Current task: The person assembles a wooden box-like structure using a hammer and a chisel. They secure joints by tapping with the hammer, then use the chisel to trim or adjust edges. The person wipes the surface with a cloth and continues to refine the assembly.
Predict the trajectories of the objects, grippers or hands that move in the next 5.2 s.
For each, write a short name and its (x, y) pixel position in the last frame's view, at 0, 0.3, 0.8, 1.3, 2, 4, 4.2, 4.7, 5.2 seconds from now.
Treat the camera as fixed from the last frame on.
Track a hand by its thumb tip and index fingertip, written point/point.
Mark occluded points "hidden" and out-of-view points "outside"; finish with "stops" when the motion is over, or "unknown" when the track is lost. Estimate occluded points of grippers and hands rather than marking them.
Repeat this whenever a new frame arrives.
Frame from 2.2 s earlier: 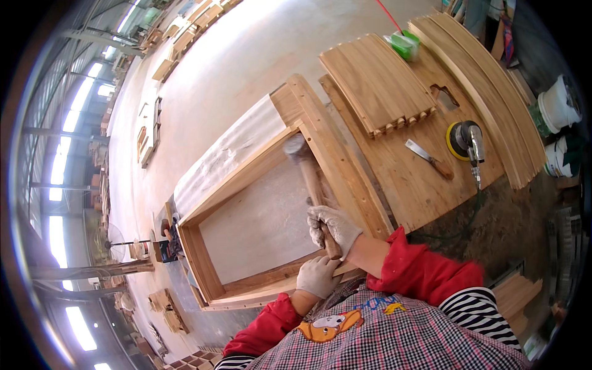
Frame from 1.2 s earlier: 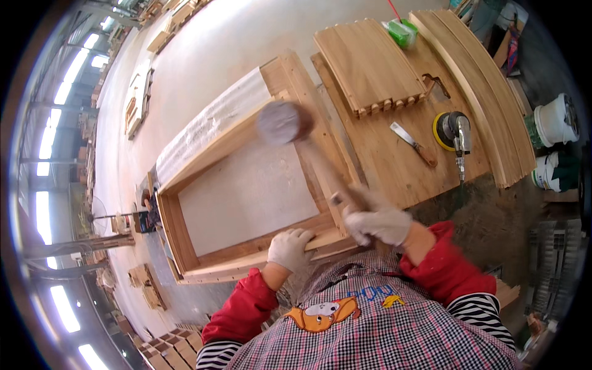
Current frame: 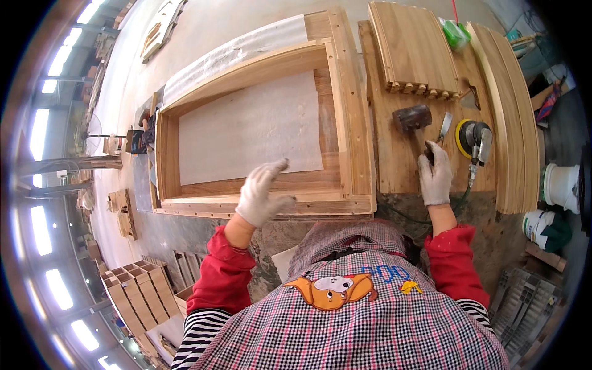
rectangular wooden box frame: (252, 128) (252, 128) (252, 125) (238, 134) (243, 133) (132, 110) (199, 112) (250, 131) (254, 132)
left hand: (288, 196)/(285, 161) (265, 190)/(255, 159) (303, 205)/(300, 191) (284, 197)/(283, 176) (171, 192)/(166, 193) unknown
right hand: (424, 157)/(430, 143) (411, 156)/(413, 141) (415, 165)/(417, 154) (364, 152)/(366, 141) (355, 156)/(363, 143) (316, 161)/(321, 161) (339, 152)/(348, 154) (351, 160)/(372, 152) (388, 156)/(394, 149)

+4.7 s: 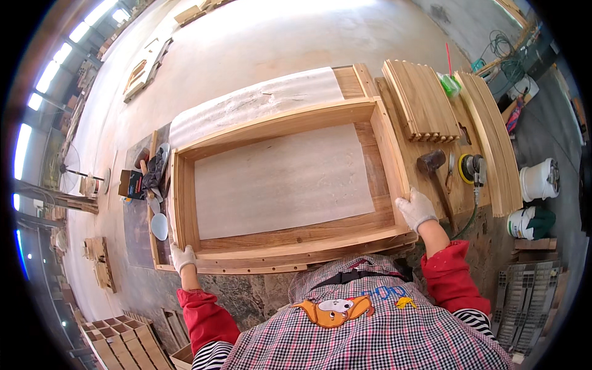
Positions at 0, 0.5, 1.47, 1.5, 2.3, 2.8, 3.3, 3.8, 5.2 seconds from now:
rectangular wooden box frame: (289, 180) (302, 181) (295, 191) (296, 194) (285, 203) (277, 233) (240, 285) (201, 281) (279, 188)
left hand: (186, 247)/(174, 242) (302, 240)/(297, 218) (356, 244)/(353, 231) (356, 244)/(353, 231) (367, 255)/(365, 243) (178, 266)/(183, 234) (138, 286)/(139, 267) (133, 318)/(138, 304) (250, 240)/(227, 235)
right hand: (397, 200)/(407, 192) (425, 192)/(423, 187) (405, 163)/(399, 160) (400, 158)/(395, 155) (419, 198)/(422, 177) (395, 271)/(397, 263) (352, 297)/(341, 285) (334, 300)/(322, 287) (403, 162)/(388, 163)

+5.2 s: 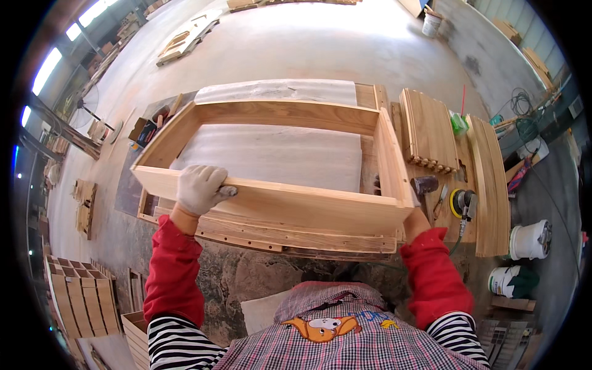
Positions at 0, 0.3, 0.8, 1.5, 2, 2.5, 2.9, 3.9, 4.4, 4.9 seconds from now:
rectangular wooden box frame: (278, 166) (289, 166) (307, 169) (318, 164) (312, 165) (301, 171) (291, 191) (291, 173) (283, 175) (294, 177)
flat chisel with wooden handle: (440, 201) (440, 201) (440, 201) (440, 201) (445, 200) (434, 207) (425, 229) hidden hidden hidden
left hand: (239, 194)/(220, 184) (260, 225)/(251, 214) (312, 239)/(307, 226) (312, 241)/(307, 229) (312, 241)/(305, 227) (320, 240)/(314, 226) (316, 257)/(321, 239) (349, 242)/(351, 217) (305, 267)/(304, 256) (181, 241)/(181, 238)
right hand: (395, 175)/(381, 174) (399, 198)/(393, 194) (410, 230)/(404, 228) (437, 206)/(442, 204) (438, 203)/(445, 199) (429, 213)/(430, 205) (406, 233)/(414, 214) (430, 196)/(434, 190) (429, 200)/(430, 202) (349, 220)/(353, 212)

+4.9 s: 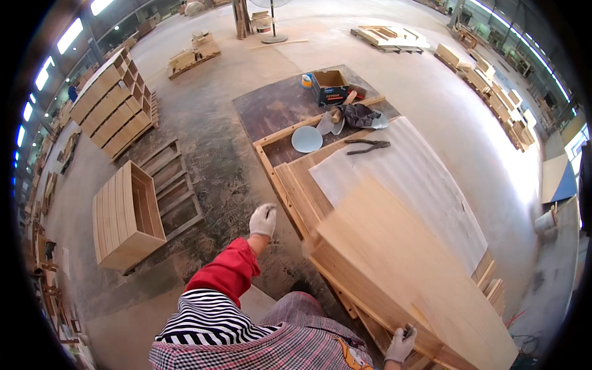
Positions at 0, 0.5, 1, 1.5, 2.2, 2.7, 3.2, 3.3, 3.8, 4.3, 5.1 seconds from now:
rectangular wooden box frame: (407, 273) (398, 314) (383, 333) (390, 320) (391, 279) (442, 297) (444, 294) (440, 289) (433, 288) stops
flat chisel with wooden handle: hidden hidden hidden hidden hidden outside (428, 364) (428, 362) (438, 347) (426, 362) (429, 362)
dark cloth rag: (359, 115) (359, 115) (354, 104) (286, 64) (299, 297) (439, 338) (427, 348) (423, 346) (421, 337) (421, 341) (427, 334)
left hand: (272, 212)/(273, 209) (341, 139)/(344, 135) (347, 112)/(351, 95) (258, 63)/(266, 55) (306, 285)/(316, 286) (435, 341)/(448, 326) (404, 350)/(425, 339) (397, 345)/(422, 333) (397, 338)/(416, 322) (398, 335)/(415, 320) (401, 334)/(416, 320)
right hand: (399, 330)/(405, 326) (385, 322)/(396, 316) (381, 323)/(393, 317) (382, 324)/(394, 318) (390, 315)/(400, 309) outside/(407, 368) outside/(426, 365) outside/(426, 362) (429, 352)/(438, 342) (416, 369)/(426, 359) outside/(428, 362)

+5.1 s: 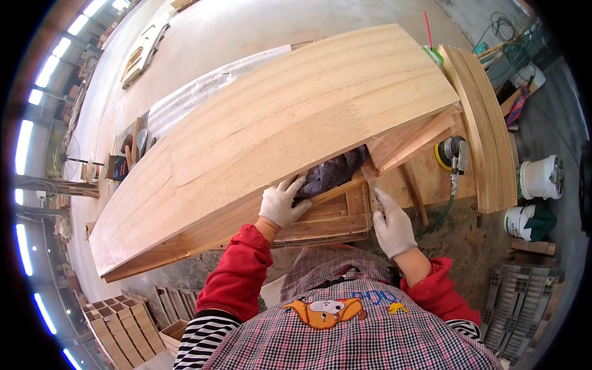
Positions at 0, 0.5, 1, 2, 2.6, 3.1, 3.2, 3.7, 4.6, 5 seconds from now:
flat chisel with wooden handle: (374, 190) (378, 187) (370, 181) hidden (368, 183) (375, 184) (374, 183) (377, 186) (367, 166) (361, 154)
dark cloth rag: (331, 173) (331, 178) (332, 186) hidden (345, 183) (337, 174) (337, 176) (337, 170) (330, 169) (329, 162)
left hand: (310, 204)/(302, 179) (303, 202)/(301, 184) (296, 201)/(300, 187) (297, 188)/(295, 172) (337, 218)/(342, 209) (294, 190)/(299, 174) stops
right hand: (380, 209)/(378, 187) (381, 210)/(380, 192) (371, 198)/(370, 177) (364, 182)/(364, 163) (366, 200)/(365, 178) (377, 198)/(377, 181) (375, 195)/(375, 178) (378, 204)/(378, 189) (369, 181)/(369, 166) (363, 169)/(363, 155)

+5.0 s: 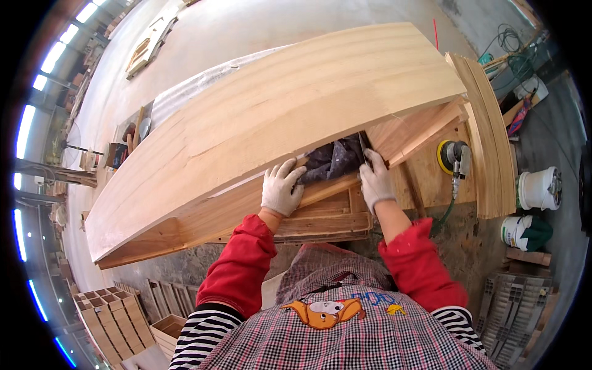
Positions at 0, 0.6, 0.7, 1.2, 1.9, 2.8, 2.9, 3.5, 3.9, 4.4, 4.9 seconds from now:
rectangular wooden box frame: (276, 137) (262, 151) (259, 155) (232, 168) (213, 177) (197, 183) (197, 184) (185, 189) (172, 197) (163, 203) (163, 203)
flat chisel with wooden handle: (364, 154) (388, 200) (390, 191) (388, 175) (401, 185) (402, 173) (402, 172) (403, 164) (407, 167) (233, 232) (206, 233)
dark cloth rag: (333, 160) (317, 180) (301, 182) (283, 197) (282, 198) (264, 218) (264, 219) (258, 212) (248, 206) (212, 237) (201, 239)
left hand: (298, 185)/(303, 169) (276, 188)/(276, 179) (257, 198)/(257, 189) (244, 206)/(244, 198) (247, 204)/(246, 197) (237, 229)/(237, 219) (237, 229)/(237, 219) (236, 228)/(234, 219) (235, 228)/(231, 219) (198, 257)/(198, 251) (197, 255)/(195, 248)
right hand: (366, 168)/(366, 155) (386, 198)/(388, 184) (387, 194)/(390, 182) (388, 186)/(392, 174) (399, 194)/(401, 184) (381, 144)/(388, 135) (384, 149)/(391, 141) (404, 168)/(406, 160) (406, 171)/(407, 162) (234, 230)/(230, 220) (206, 234)/(202, 226)

